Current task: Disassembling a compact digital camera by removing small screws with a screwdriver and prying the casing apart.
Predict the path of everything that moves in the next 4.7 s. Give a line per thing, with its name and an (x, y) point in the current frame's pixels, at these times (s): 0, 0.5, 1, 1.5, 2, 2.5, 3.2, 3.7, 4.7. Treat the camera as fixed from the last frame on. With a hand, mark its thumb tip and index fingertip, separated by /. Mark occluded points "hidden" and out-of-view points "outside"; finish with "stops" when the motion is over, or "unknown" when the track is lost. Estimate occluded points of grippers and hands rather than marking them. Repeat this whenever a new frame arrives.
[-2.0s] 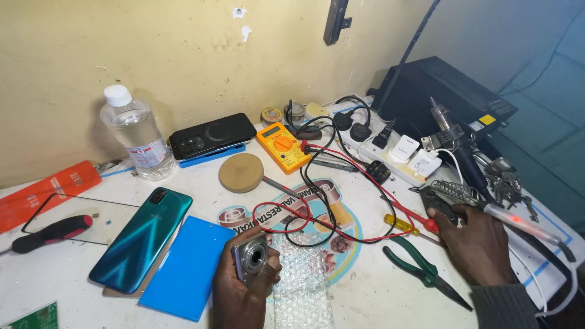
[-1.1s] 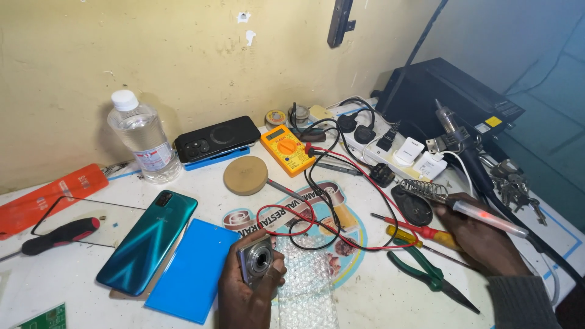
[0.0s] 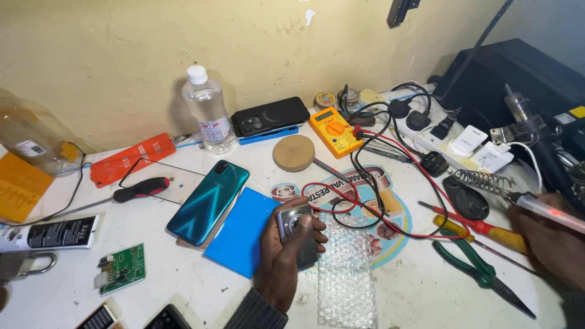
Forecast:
silver compact digital camera: (297, 234) (332, 230) (321, 225) (322, 225) (328, 231) (325, 228) (327, 226) (328, 225) (322, 227)
thin metal prying blade: hidden (507, 262) (390, 229) (350, 228) (342, 242) (348, 241) (346, 236) (349, 232) (354, 225)
left hand: (307, 215)/(307, 198) (312, 199)/(349, 190) (301, 198)/(335, 192) (305, 198)/(331, 182) (328, 211)/(324, 208) (319, 207)/(319, 207) (321, 211)/(319, 204) (320, 207)/(323, 201) (307, 200)/(333, 191)
right hand: (510, 213)/(522, 208) (509, 275)/(515, 274) (405, 254)/(413, 224) (374, 225)/(369, 209) (348, 246)/(347, 243) (346, 248)/(346, 234) (348, 242)/(344, 220) (346, 244)/(344, 222) (361, 233)/(365, 213)

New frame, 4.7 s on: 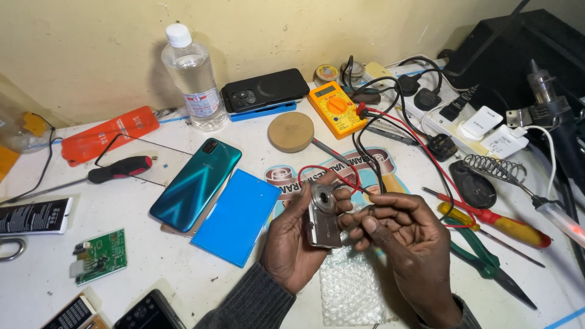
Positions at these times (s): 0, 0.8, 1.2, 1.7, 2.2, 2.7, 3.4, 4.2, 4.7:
silver compact digital camera: (323, 215) (316, 218) (326, 227) (317, 216) (317, 216) (318, 212) (319, 216) (306, 217) (306, 217)
thin metal prying blade: (358, 214) (331, 241) (349, 204) (333, 219) hidden hidden (351, 208) (337, 239) (334, 246)
left hand: (306, 185)/(335, 176) (299, 188)/(325, 188) (317, 190)/(338, 186) (300, 186)/(319, 182) (321, 189)/(319, 187) (322, 191)/(315, 186) (321, 191)/(320, 186) (294, 199)/(291, 195) (295, 199)/(289, 188)
right hand: (366, 223)/(371, 201) (334, 247)/(331, 245) (363, 215)/(357, 209) (343, 229)/(340, 217) (322, 250)/(322, 228) (338, 261)/(324, 239) (359, 216)/(361, 193) (343, 239)/(357, 236) (340, 256)/(356, 259)

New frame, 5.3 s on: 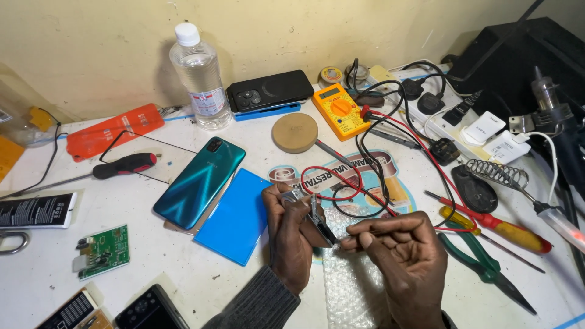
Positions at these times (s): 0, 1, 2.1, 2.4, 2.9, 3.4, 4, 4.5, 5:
silver compact digital camera: (311, 219) (309, 214) (308, 218) (308, 221) (304, 222) (333, 206) (352, 221) (357, 226) (370, 221)
small flat camera battery: hidden (341, 155) (267, 86) stops
thin metal prying blade: (346, 239) hidden (339, 180) (345, 196) (337, 229) hidden hidden hidden hidden
left hand: (304, 203)/(293, 195) (307, 192)/(295, 193) (298, 198)/(300, 187) (303, 200)/(307, 191) (291, 192)/(308, 189) (304, 197)/(330, 196) (334, 236)/(339, 204) (347, 253)/(333, 210) (352, 241)/(360, 199)
right hand: (363, 237)/(377, 231) (352, 152)/(353, 158) (355, 183)/(352, 171) (359, 204)/(356, 195) (335, 238)/(328, 226) (359, 218)/(364, 194) (380, 230)/(382, 196) (390, 231)/(388, 197) (406, 231)/(399, 199)

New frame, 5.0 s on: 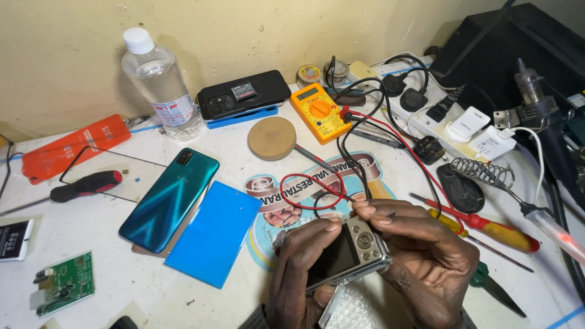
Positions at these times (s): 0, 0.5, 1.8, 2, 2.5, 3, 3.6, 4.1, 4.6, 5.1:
silver compact digital camera: (347, 253) (354, 262) (360, 269) (333, 248) (322, 260) (330, 283) (326, 282) (307, 229) (291, 245) (273, 216)
small green-handled screwdriver: hidden hidden hidden hidden hidden hidden hidden outside (402, 315) (360, 286)
clear bubble wrap pouch: (355, 306) (355, 306) (355, 306) (355, 306) (355, 306) (355, 306) (355, 306) (355, 306) (355, 306) (331, 267)
left hand: (324, 284)/(336, 226) (336, 279)/(356, 234) (316, 251)/(355, 251) (295, 237)/(342, 226) (282, 249)/(313, 239) (288, 255)/(325, 257) (277, 260)/(318, 256) (276, 224)/(297, 208) (271, 211)/(292, 204) (244, 203)/(261, 193)
right hand: (387, 264)/(379, 225) (375, 265)/(383, 241) (357, 288)/(374, 241) (393, 214)/(376, 194) (324, 260)/(300, 237) (314, 258)/(309, 230) (337, 309)/(328, 290) outside outside (335, 298)/(345, 265)

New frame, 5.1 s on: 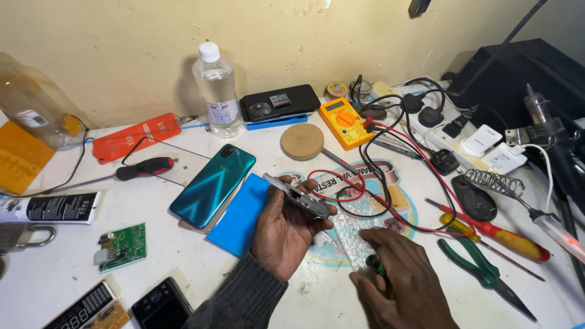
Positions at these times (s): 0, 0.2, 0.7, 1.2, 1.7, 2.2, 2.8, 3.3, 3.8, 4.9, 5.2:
silver compact digital camera: (304, 198) (317, 200) (318, 207) (316, 203) (317, 204) (311, 200) (305, 200) (298, 197) (297, 195) (293, 195) (295, 201)
small green-handled screwdriver: (378, 267) (366, 231) (413, 236) (374, 235) (373, 235) (369, 224) (378, 222) (378, 211) (376, 212) (378, 212) (386, 196)
clear bubble wrap pouch: (356, 238) (356, 195) (361, 210) stops
left hand: (281, 185)/(296, 179) (285, 182)/(309, 166) (312, 189)/(311, 177) (313, 188)/(305, 175) (314, 188)/(305, 174) (319, 190)/(302, 175) (321, 190)/(296, 178) (314, 186)/(288, 175) (313, 186)/(285, 173) (305, 183)/(282, 174) (305, 190)/(286, 174)
right hand: (355, 276)/(364, 248) (351, 239)/(352, 209) (412, 235)/(422, 225) (378, 239)/(384, 230) (377, 239)/(383, 230) (380, 235)/(376, 225) (385, 228)/(380, 214) (382, 219)/(382, 211) (380, 217)/(383, 207) (379, 214)/(380, 207) (382, 195)/(386, 189)

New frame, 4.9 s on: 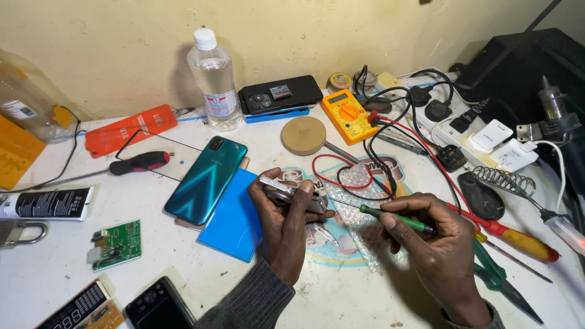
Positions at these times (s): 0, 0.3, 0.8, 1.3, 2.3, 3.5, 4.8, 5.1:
silver compact digital camera: (294, 196) (296, 203) (314, 173) (305, 191) (285, 224) (270, 202) (296, 197) (286, 188)
small green-handled screwdriver: (384, 216) (392, 198) (391, 193) (396, 195) (378, 190) (360, 193) (392, 195) (360, 221)
clear bubble wrap pouch: (362, 215) (362, 215) (362, 215) (362, 215) (367, 187) (374, 190) stops
round tan disc: (303, 135) (303, 135) (303, 135) (292, 144) (303, 193) (317, 196) stops
left hand: (307, 184)/(283, 174) (307, 192)/(287, 174) (325, 159)/(310, 137) (323, 183)/(302, 153) (306, 241)/(289, 190) (307, 196)/(282, 196) (297, 172)/(287, 163) (285, 159)/(284, 166)
right hand: (385, 217)/(386, 210) (389, 198)/(393, 191) (404, 197)/(405, 191) (409, 197)/(407, 193) (390, 196)/(386, 188) (376, 198)/(370, 190) (390, 204)/(393, 188) (371, 230)/(377, 216)

